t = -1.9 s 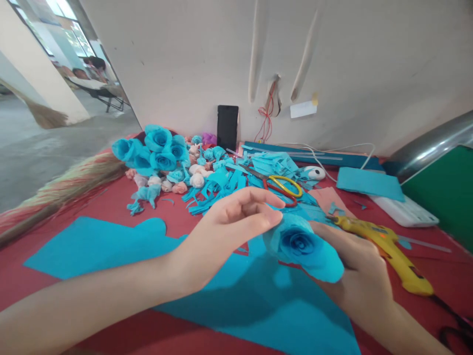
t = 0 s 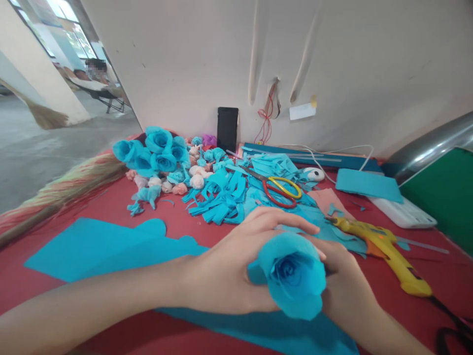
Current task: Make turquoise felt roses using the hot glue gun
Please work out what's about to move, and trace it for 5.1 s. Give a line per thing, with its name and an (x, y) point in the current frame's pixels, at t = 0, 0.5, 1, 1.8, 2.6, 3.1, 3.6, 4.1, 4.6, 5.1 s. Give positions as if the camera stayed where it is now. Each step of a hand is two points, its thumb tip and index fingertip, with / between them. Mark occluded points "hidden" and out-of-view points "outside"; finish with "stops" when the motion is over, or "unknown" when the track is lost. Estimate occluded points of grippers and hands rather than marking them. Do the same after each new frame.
turquoise felt rose: (291, 273) (288, 274) (292, 242) (240, 257) (256, 240) (368, 246) (424, 234) (373, 260) (364, 258) (315, 176)
turquoise felt petal: (151, 231) (151, 231) (143, 233) (134, 235) (146, 230) hidden hidden hidden (346, 227) hidden
left hand: (313, 312)/(326, 271) (306, 304)/(329, 261) (172, 220)/(179, 229) (135, 231)/(143, 237) (146, 201)/(144, 196) (300, 189)/(307, 173) (351, 207)/(393, 207) (326, 229)/(360, 213) (351, 276)/(369, 199) (337, 205)/(365, 178)
right hand: (289, 264)/(270, 261) (286, 266)/(288, 287) (268, 273)/(268, 274) (224, 292)/(228, 290) (236, 268)/(236, 262) (294, 248)/(303, 196) (329, 231)/(337, 228) (320, 243)/(349, 280) (307, 257)/(330, 290) (337, 226)/(338, 216)

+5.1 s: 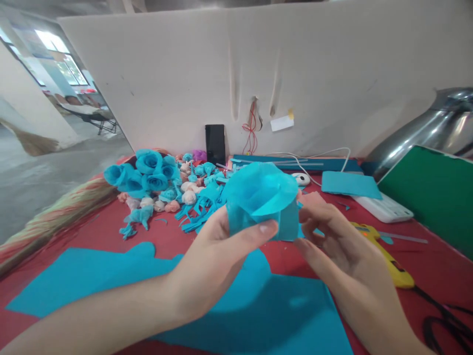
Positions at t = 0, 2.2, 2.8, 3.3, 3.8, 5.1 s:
turquoise felt rose: (262, 197) (306, 227) (305, 215) (302, 226) (311, 229) (307, 230)
turquoise felt petal: (259, 219) (264, 228) (281, 231) (273, 238) (272, 241) (290, 243)
left hand: (279, 219)/(294, 198) (313, 283)/(338, 239) (294, 257)/(295, 214) (289, 259)/(292, 240) (280, 268)/(287, 249) (303, 255)/(269, 178)
right hand: (294, 234)/(294, 225) (278, 268)/(285, 262) (310, 247)/(306, 247) (296, 254)/(300, 275) (290, 264)/(281, 263) (287, 280)/(290, 259)

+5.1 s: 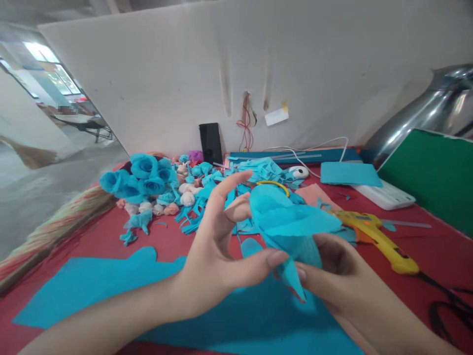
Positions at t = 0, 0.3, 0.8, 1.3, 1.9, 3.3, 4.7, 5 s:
turquoise felt rose: (297, 227) (281, 220) (277, 225) (279, 235) (266, 264) (266, 270) (221, 207) (219, 206)
turquoise felt petal: (279, 242) (282, 247) (303, 248) (309, 226) (292, 264) (295, 256) (247, 197) (247, 194)
left hand: (294, 254)/(255, 175) (277, 249)/(244, 174) (286, 250)/(256, 178) unknown
right hand: (277, 281)/(281, 258) (274, 296)/(263, 258) (273, 268)/(268, 265) (316, 262)/(316, 272) (310, 262)/(292, 268) (305, 264)/(302, 282) (310, 202)/(304, 210) (320, 213)/(303, 184)

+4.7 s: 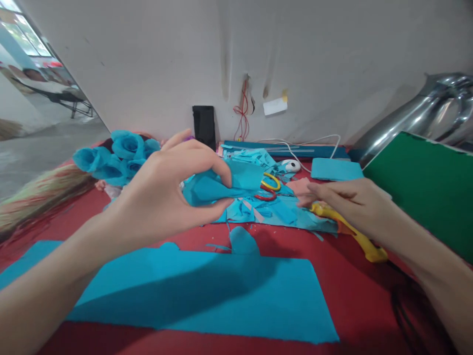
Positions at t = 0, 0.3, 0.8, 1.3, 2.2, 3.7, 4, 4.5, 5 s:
turquoise felt rose: (214, 187) (212, 185) (213, 188) (249, 215) (221, 207) (269, 244) (257, 251) (252, 249) (251, 249)
turquoise felt petal: (244, 178) (244, 174) (245, 175) (283, 219) (257, 195) (292, 242) stops
left hand: (228, 197)/(223, 189) (224, 194)/(222, 186) (224, 192)/(223, 190) (244, 229)/(237, 251) (234, 207)/(230, 208) (251, 235)/(258, 251) (248, 245)/(253, 253) (258, 245)/(259, 250) (259, 248)/(257, 251)
right hand: (306, 190)/(297, 199) (314, 201)/(299, 173) (337, 164)/(342, 186) (333, 240)/(322, 231) (341, 207)/(326, 214) (296, 242)/(278, 242) (290, 249)/(275, 258) (290, 248)/(299, 279) (286, 252)/(279, 264)

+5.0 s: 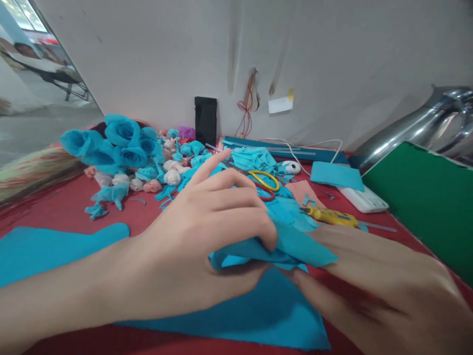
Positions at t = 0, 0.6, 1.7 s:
turquoise felt rose: (255, 253) (276, 256) (236, 210)
turquoise felt petal: (302, 246) (302, 265) (273, 204)
left hand: (265, 253)/(263, 257) (253, 249)/(259, 284) (256, 211)/(244, 216)
right hand: (295, 260)/(285, 272) (317, 265)/(310, 276) (346, 234)/(347, 236)

